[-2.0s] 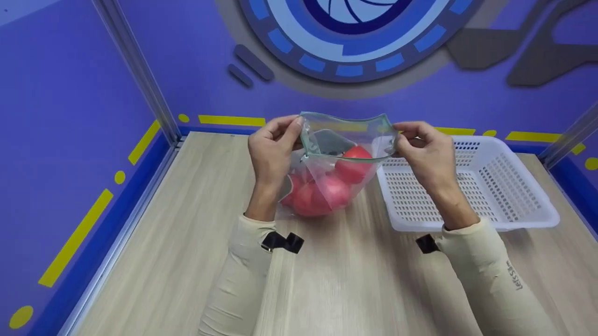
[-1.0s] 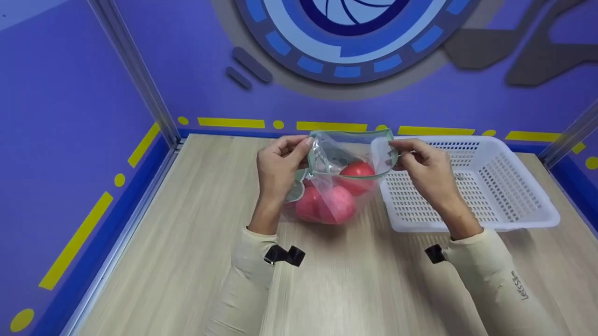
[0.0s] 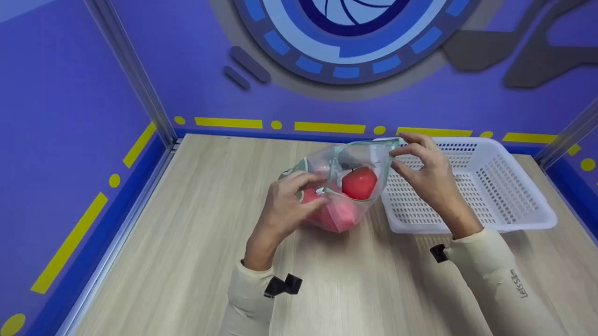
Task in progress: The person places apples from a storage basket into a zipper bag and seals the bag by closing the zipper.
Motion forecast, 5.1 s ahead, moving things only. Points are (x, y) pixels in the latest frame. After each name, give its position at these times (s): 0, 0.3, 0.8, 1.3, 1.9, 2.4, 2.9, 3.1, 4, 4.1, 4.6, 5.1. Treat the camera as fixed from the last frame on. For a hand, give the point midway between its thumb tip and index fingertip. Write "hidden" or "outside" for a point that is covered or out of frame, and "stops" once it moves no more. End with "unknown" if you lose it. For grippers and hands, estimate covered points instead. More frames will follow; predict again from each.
clear zipper bag with red apples: (340, 186) (338, 185) (329, 183) (327, 186) (325, 188) (326, 189) (327, 192) (326, 194) (322, 200) (323, 200) (323, 197) (321, 195)
left hand: (331, 192) (319, 185) (294, 169) (280, 168) (274, 166) (278, 166) (288, 170) (291, 172) (297, 174) (297, 174) (293, 172) (282, 169)
right hand: (394, 162) (398, 163) (399, 159) (397, 164) (396, 168) (394, 167) (349, 168) (327, 173) (304, 174) (307, 174) (321, 175) (348, 177)

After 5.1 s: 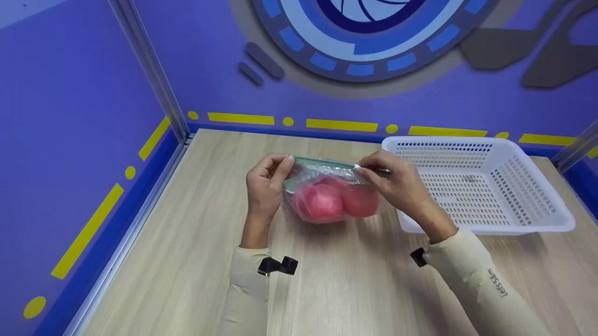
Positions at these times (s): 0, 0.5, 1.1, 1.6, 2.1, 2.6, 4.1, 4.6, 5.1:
clear zipper bag with red apples: (334, 191) (332, 189) (328, 188) (323, 188) (316, 190) (309, 183) (311, 207) (312, 203) (315, 180)
left hand: (295, 164) (281, 161) (271, 161) (269, 165) (268, 174) (263, 177) (282, 219) (282, 230) (285, 214)
right hand: (361, 175) (384, 177) (395, 180) (389, 189) (373, 200) (359, 190) (358, 243) (349, 242) (360, 211)

